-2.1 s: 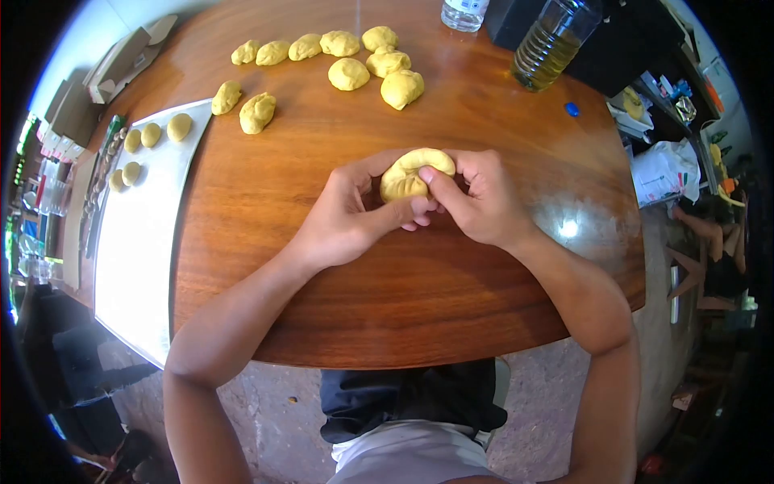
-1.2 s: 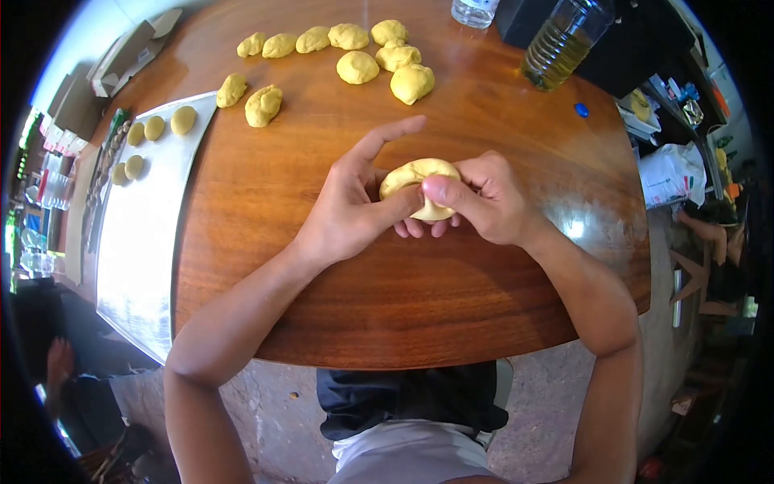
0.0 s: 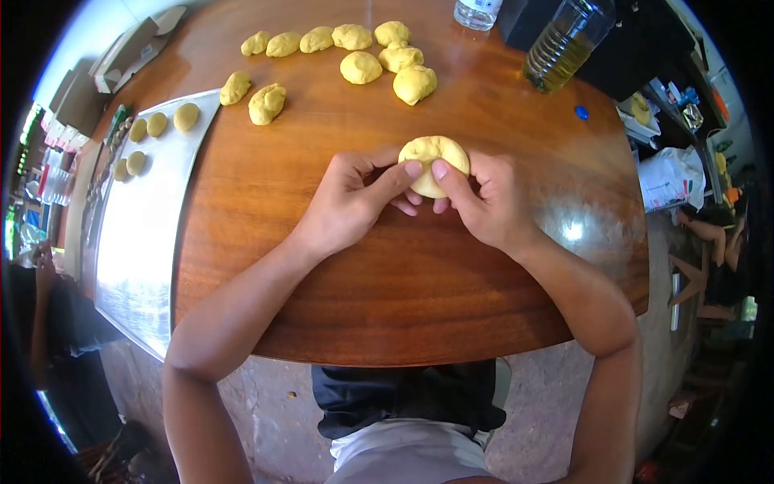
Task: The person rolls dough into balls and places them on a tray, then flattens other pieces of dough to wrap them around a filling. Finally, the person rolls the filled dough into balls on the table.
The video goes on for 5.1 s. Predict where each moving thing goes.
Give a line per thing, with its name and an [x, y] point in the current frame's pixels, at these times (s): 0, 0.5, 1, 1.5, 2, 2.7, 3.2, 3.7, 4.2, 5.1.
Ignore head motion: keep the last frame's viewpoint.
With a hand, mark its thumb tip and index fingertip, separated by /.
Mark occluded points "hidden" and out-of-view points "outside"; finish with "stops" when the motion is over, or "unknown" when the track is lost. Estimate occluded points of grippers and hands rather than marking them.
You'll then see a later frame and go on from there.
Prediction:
yellow dough ball: [433, 163] [439, 174] [429, 175] [428, 177] [420, 180] [421, 176] [427, 179] [416, 185] [424, 183] [448, 189]
left hand: [422, 171]/[433, 169] [424, 180]/[427, 171] [418, 174]/[429, 161] [414, 176]/[424, 158] [409, 177]/[419, 157] [421, 178]/[425, 171] [424, 195]/[429, 176] [417, 188]/[426, 174] [424, 198]/[440, 177] [443, 228]/[464, 155]
right hand: [433, 167]/[426, 180] [438, 169]/[426, 174] [432, 178]/[424, 176] [429, 178]/[428, 179] [425, 193]/[423, 199] [435, 190]/[421, 185] [438, 182]/[442, 193] [431, 206]/[436, 209] [415, 203]/[424, 203] [455, 191]/[450, 205]

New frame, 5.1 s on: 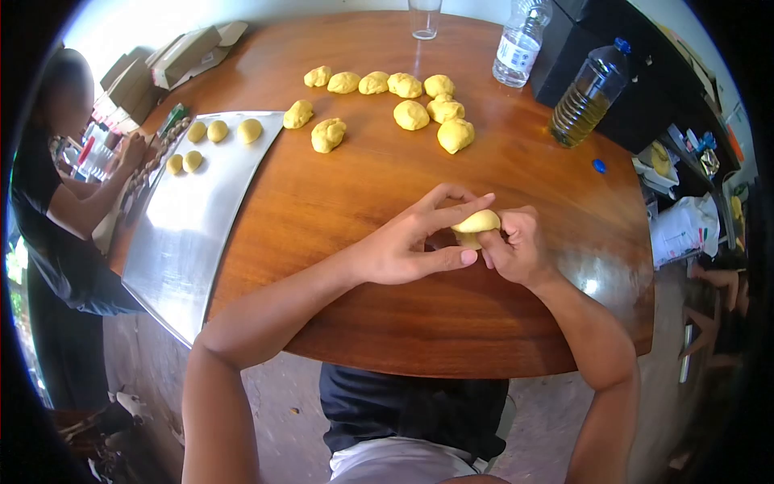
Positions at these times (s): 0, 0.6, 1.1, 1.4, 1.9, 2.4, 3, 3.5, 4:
yellow dough ball: [476, 226] [462, 228] [462, 221] [468, 208] [459, 213] [459, 203] [459, 199] [461, 215] [460, 210]
left hand: [470, 256]/[492, 199] [454, 235]/[457, 224] [456, 226]/[460, 213] [461, 218]/[466, 199] [454, 211]/[447, 214] [449, 204]/[449, 198] [456, 218]/[453, 192] [456, 233]/[460, 210] [457, 220]/[464, 214]
right hand: [482, 229]/[477, 240] [462, 234]/[451, 234] [466, 223]/[466, 221] [469, 209]/[469, 213] [475, 205]/[462, 216] [469, 201]/[463, 196] [464, 214]/[465, 208] [463, 219]/[468, 209] [465, 218]/[464, 219]

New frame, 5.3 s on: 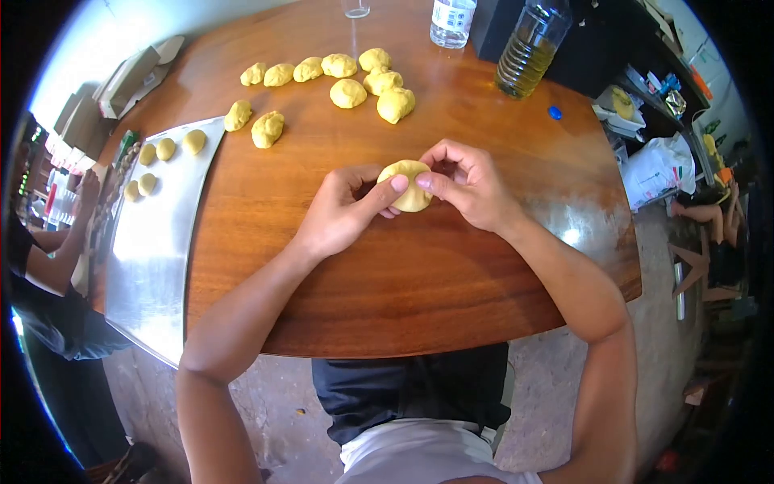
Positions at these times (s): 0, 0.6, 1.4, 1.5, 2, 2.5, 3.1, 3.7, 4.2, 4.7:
yellow dough ball: [406, 185] [407, 174] [448, 196] [450, 192] [423, 187] [412, 178] [402, 164] [406, 175] [401, 179] [406, 181]
left hand: [404, 180]/[409, 183] [403, 190]/[404, 166] [404, 203]/[412, 186] [403, 201]/[410, 182] [396, 171]/[412, 149] [397, 181]/[398, 137] [381, 171]/[389, 141] [392, 179]/[400, 145] [397, 191]/[399, 148] [397, 190]/[399, 146]
right hand: [417, 175]/[416, 170] [417, 181]/[408, 161] [444, 208]/[464, 163] [434, 205]/[449, 163] [411, 211]/[429, 127] [400, 200]/[407, 132] [419, 184]/[416, 138] [415, 183]/[415, 141] [417, 177]/[410, 162] [419, 173]/[411, 164]

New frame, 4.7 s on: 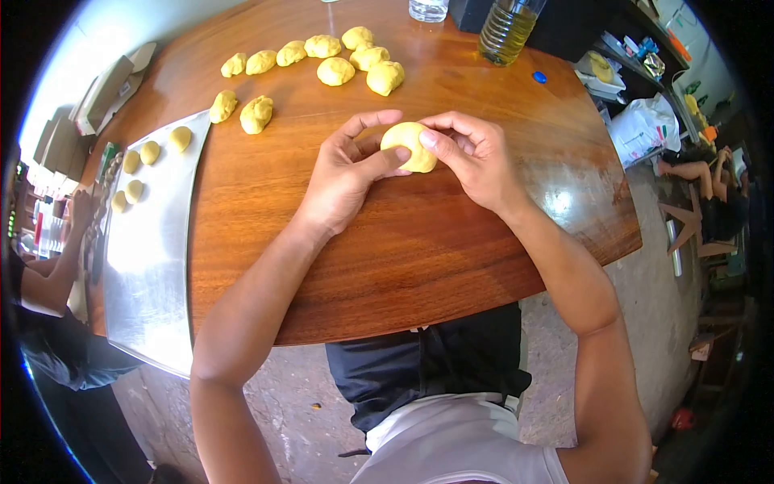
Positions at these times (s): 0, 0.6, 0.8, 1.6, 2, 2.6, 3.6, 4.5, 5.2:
yellow dough ball: [409, 146] [404, 131] [408, 132] [408, 131] [417, 136] [414, 158] [422, 157] [447, 169] [451, 165]
left hand: [402, 155]/[397, 114] [391, 142]/[388, 109] [392, 141]/[389, 108] [395, 140]/[389, 109] [392, 140]/[392, 102] [389, 139]/[406, 139] [405, 149]/[396, 124] [406, 149]/[415, 150] [381, 129]/[387, 132]
right hand: [422, 136]/[412, 129] [426, 144]/[423, 126] [421, 154]/[418, 130] [426, 149]/[427, 120] [417, 161]/[411, 111] [410, 182]/[430, 132] [408, 185]/[405, 137] [430, 210]/[421, 143] [448, 76]/[487, 110]

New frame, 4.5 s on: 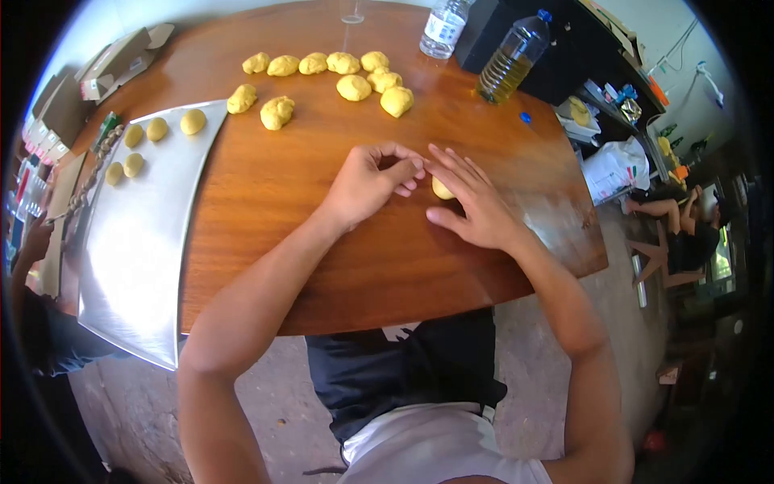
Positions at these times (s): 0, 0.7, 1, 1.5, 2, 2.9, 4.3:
left hand: [419, 162]/[424, 165] [400, 143]/[403, 146] [403, 147]/[407, 152] [405, 149]/[408, 152] [407, 150]/[410, 152] [421, 177]/[420, 176] [421, 181]/[419, 182]
right hand: [429, 220]/[428, 160] [464, 106]/[490, 138] [443, 125]/[465, 158] [466, 95]/[486, 130] [435, 153]/[449, 144] [472, 193]/[479, 150] [598, 282]/[611, 265]

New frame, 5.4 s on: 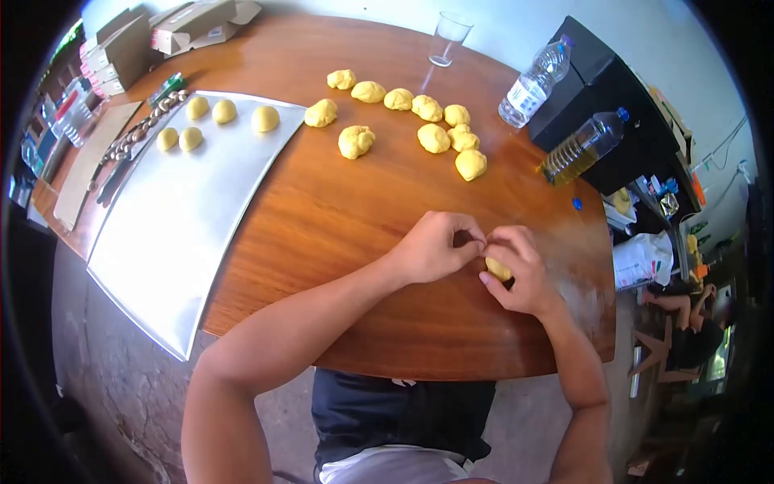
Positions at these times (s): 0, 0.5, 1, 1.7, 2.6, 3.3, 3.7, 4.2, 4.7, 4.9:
yellow dough ball: [499, 265] [515, 298] [512, 292] [505, 252] [493, 274] [510, 268] [511, 257] [506, 271] [500, 285] [481, 300]
left hand: [478, 246]/[480, 243] [480, 250]/[479, 247] [479, 247]/[477, 246] [481, 245]/[478, 246] [473, 232]/[470, 234] [501, 286]/[521, 261] [511, 280]/[529, 259] [516, 291]/[530, 276] [513, 296]/[535, 282] [483, 319]/[509, 306]
right hand: [484, 269]/[491, 256] [495, 298]/[507, 291] [499, 302]/[503, 274] [490, 245]/[495, 221] [482, 296]/[483, 273] [519, 243]/[502, 193] [539, 207]/[528, 201] [537, 203]/[528, 202] [528, 212]/[518, 207] [530, 213]/[521, 209]

